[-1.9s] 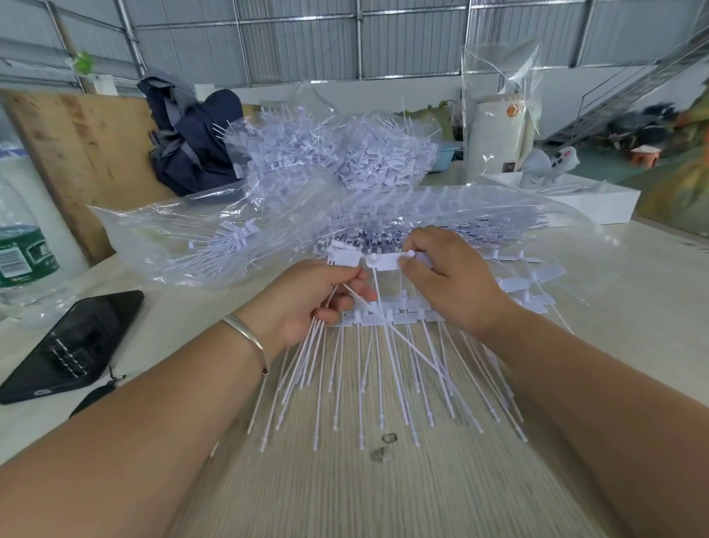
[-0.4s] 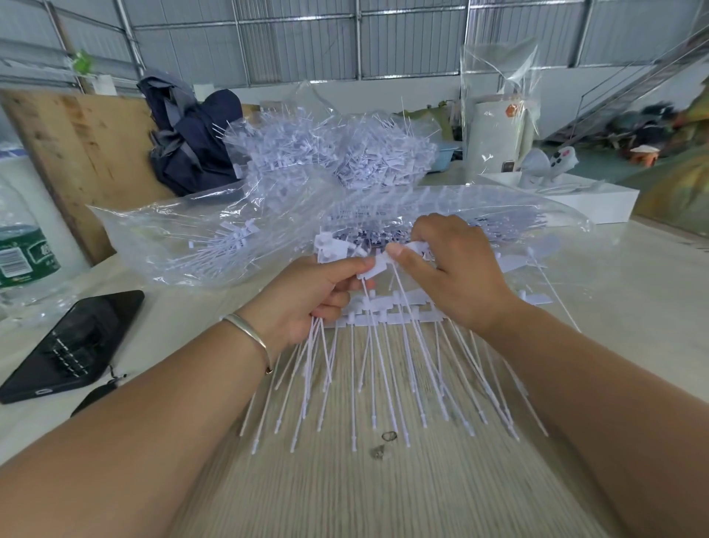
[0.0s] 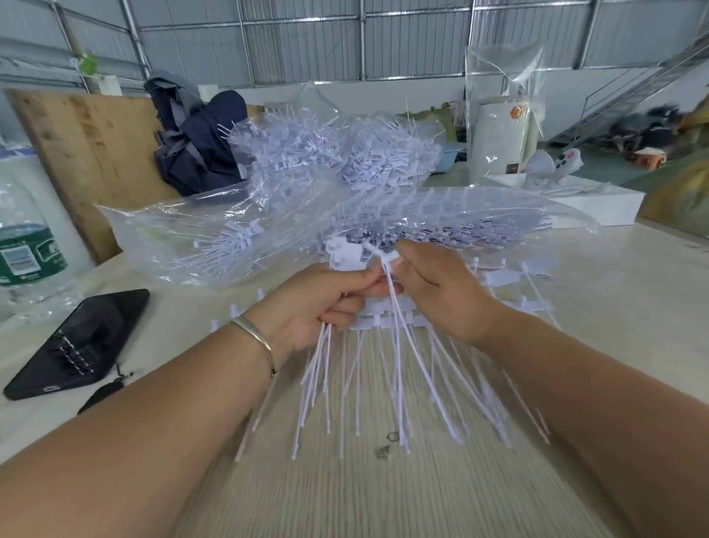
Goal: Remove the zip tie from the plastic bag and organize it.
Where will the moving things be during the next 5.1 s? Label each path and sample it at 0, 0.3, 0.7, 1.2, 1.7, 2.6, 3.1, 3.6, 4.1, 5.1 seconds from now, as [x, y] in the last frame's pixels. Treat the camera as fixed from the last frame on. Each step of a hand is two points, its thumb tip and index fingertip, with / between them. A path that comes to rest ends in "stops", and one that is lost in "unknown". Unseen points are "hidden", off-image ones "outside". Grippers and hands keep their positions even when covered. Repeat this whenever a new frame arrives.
bunch of white zip ties: [332, 300] [335, 297] [324, 295] [316, 295] [333, 298] [339, 297] [329, 300] [331, 300] [328, 298] [324, 296]
strip of white zip ties: [449, 280] [453, 283] [453, 289] [452, 283] [453, 283] [440, 288] [440, 283] [439, 282] [426, 282] [409, 279]
left hand: [383, 267]/[388, 284] [383, 251]/[380, 268] [362, 285]/[353, 282] [339, 242]/[332, 261] [392, 269]/[383, 276] [381, 263]/[382, 271] [382, 255]/[370, 269] [393, 264]/[359, 275] [380, 264]/[354, 279] [374, 257]/[351, 274]
right hand: [391, 254]/[407, 276] [392, 251]/[412, 268] [398, 260]/[423, 278] [407, 263]/[411, 270] [394, 255]/[401, 260] [398, 240]/[417, 256] [416, 248]/[422, 257] [395, 245]/[410, 255] [407, 242]/[410, 241] [405, 248]/[390, 244]

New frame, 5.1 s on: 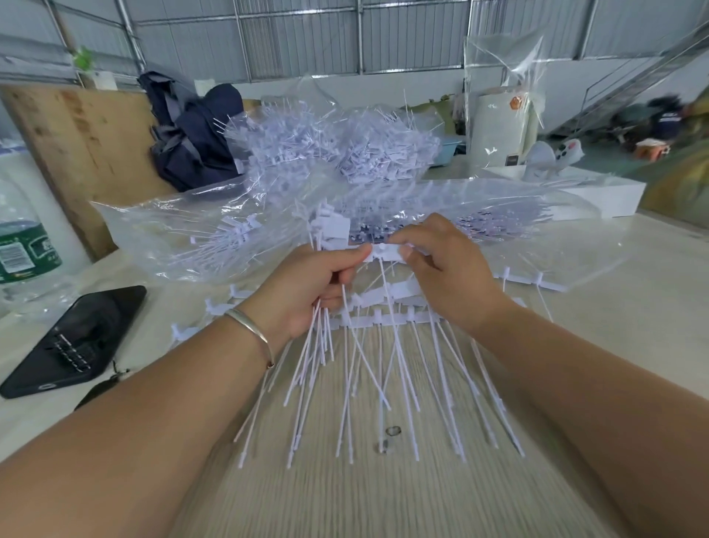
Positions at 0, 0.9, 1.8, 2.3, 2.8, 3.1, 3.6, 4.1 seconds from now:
strip of white zip ties: [408, 272] [409, 267] [403, 261] [389, 262] [382, 251] [387, 251] [380, 276] [378, 279]
left hand: [372, 250]/[348, 267] [368, 238]/[358, 263] [371, 254]/[373, 247] [372, 251]/[369, 243] [368, 254]/[371, 257] [377, 250]/[375, 262] [362, 275]/[351, 275] [373, 276]/[367, 283]
right hand: [403, 241]/[388, 237] [395, 245]/[393, 228] [412, 232]/[405, 235] [386, 240]/[385, 247] [388, 257]/[391, 213] [389, 247]/[378, 230] [369, 265]/[363, 268] [385, 277]/[366, 267]

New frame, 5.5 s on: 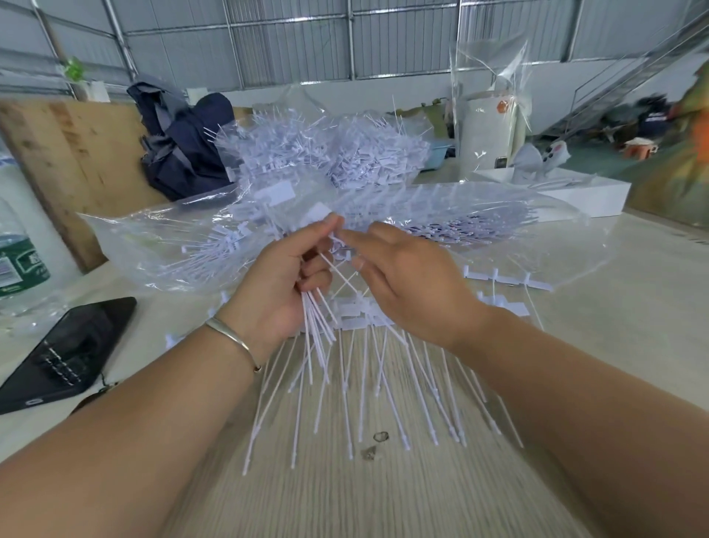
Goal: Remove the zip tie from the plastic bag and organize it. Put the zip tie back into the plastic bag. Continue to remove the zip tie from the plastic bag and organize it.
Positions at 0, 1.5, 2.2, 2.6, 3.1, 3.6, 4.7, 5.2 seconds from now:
bunch of white zip ties: [301, 266] [308, 258] [225, 227] [202, 181] [218, 249] stops
strip of white zip ties: [360, 307] [360, 307] [360, 307] [360, 307] [360, 307] [360, 307] [363, 265] [383, 281]
left hand: [340, 221]/[345, 223] [299, 197]/[319, 255] [242, 164]/[237, 217] [205, 201]/[204, 197] [230, 214]/[218, 208] [278, 223]/[276, 236] [352, 242]/[315, 287] [337, 254]/[346, 278]
right hand: [354, 256]/[334, 219] [375, 283]/[318, 284] [349, 327]/[328, 324] [345, 324]/[327, 326] [345, 322]/[329, 327] [351, 304]/[336, 301] [392, 253]/[400, 258] [427, 252]/[445, 269]

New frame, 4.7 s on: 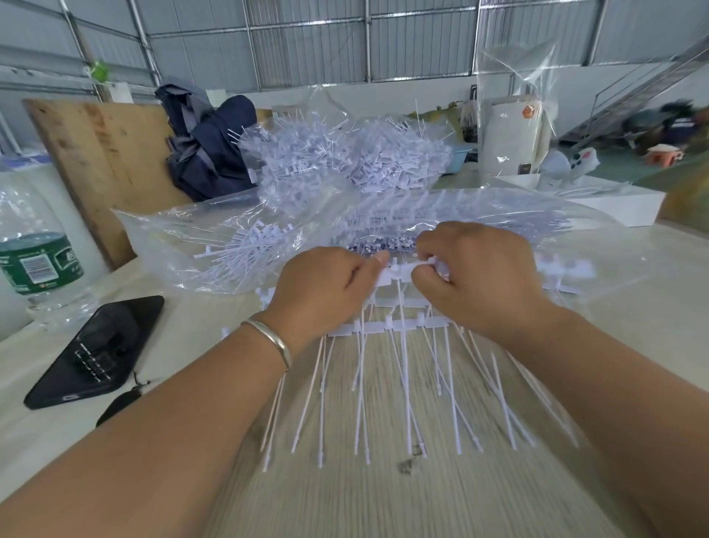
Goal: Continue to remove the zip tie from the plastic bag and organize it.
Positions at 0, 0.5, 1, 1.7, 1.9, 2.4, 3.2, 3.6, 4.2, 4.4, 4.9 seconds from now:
strip of white zip ties: [412, 275] [426, 290] [448, 291] [461, 277] [466, 288] [493, 289] [505, 300] stops
left hand: [384, 249]/[345, 292] [366, 259]/[374, 284] [380, 256]/[386, 278] [357, 265]/[353, 287] [368, 257]/[355, 284] [376, 262]/[362, 284] [396, 260]/[409, 275] [388, 246]/[405, 270] [373, 274]/[368, 275] [380, 291]/[369, 297] [355, 278]/[351, 285]
right hand: [427, 261]/[433, 266] [460, 260]/[479, 278] [493, 251]/[497, 272] [508, 253]/[508, 271] [444, 243]/[439, 254] [419, 257]/[447, 282] [405, 261]/[416, 288] [406, 254]/[416, 275] [451, 224]/[451, 272] [428, 259]/[467, 290] [417, 273]/[460, 295]

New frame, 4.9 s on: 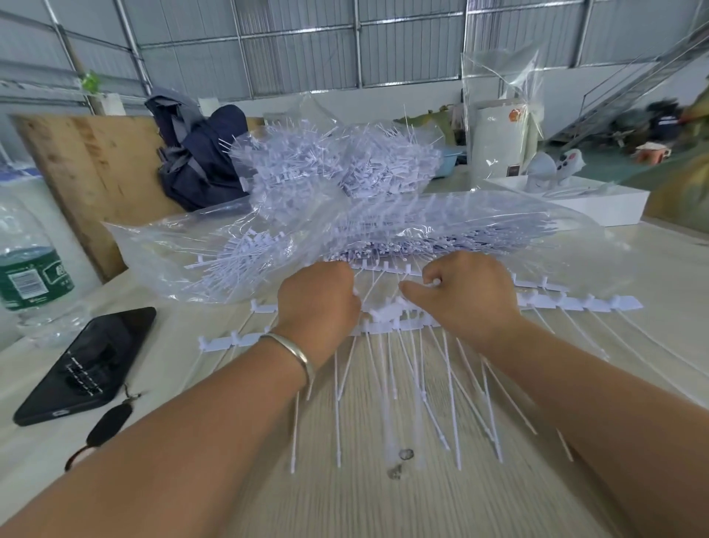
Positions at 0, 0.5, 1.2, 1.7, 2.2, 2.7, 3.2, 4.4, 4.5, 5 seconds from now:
strip of white zip ties: [493, 300] [488, 290] [491, 298] [488, 299] [475, 293] [478, 291] [473, 290] [460, 290] [459, 287] [461, 282]
bunch of white zip ties: [334, 303] [335, 295] [326, 306] [336, 326] [348, 324] [336, 307] [341, 315] stops
left hand: [345, 284]/[342, 291] [365, 249]/[358, 293] [371, 272]/[364, 279] [379, 282]/[381, 284] [386, 274]/[405, 292] [376, 259]/[366, 274] [372, 260]/[377, 292] [379, 279]/[385, 287] [366, 279]/[373, 287] [365, 284]/[368, 285]
right hand: [406, 278]/[448, 298] [406, 255]/[444, 285] [408, 247]/[446, 286] [390, 259]/[424, 296] [384, 278]/[422, 299] [396, 267]/[426, 284] [387, 283]/[405, 281] [390, 267]/[426, 291] [394, 261]/[423, 283] [402, 261]/[423, 277]

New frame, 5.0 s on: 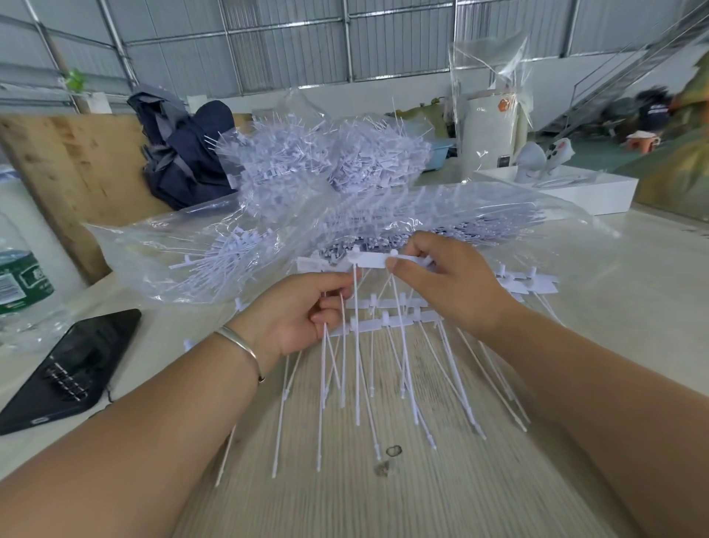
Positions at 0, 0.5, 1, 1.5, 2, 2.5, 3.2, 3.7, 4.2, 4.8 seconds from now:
strip of white zip ties: [449, 275] [445, 280] [446, 276] [445, 280] [441, 287] [439, 286] [435, 293] [432, 281] [436, 289] [426, 283]
bunch of white zip ties: [329, 311] [327, 309] [311, 310] [309, 312] [332, 307] [330, 310] [325, 310] [306, 304] [327, 307] [321, 309]
left hand: [353, 280]/[355, 281] [346, 269]/[351, 286] [365, 256]/[347, 279] [367, 274]/[354, 288] [380, 268]/[374, 281] [366, 269]/[364, 279] [364, 298]/[350, 311] [328, 279]/[320, 291] [356, 243]/[356, 278] [359, 270]/[370, 283]
right hand: [388, 255]/[411, 271] [380, 268]/[411, 280] [384, 268]/[408, 278] [395, 262]/[415, 277] [379, 253]/[394, 294] [392, 258]/[418, 269] [381, 289]/[396, 297] [396, 265]/[420, 281] [392, 251]/[409, 267] [393, 246]/[440, 267]

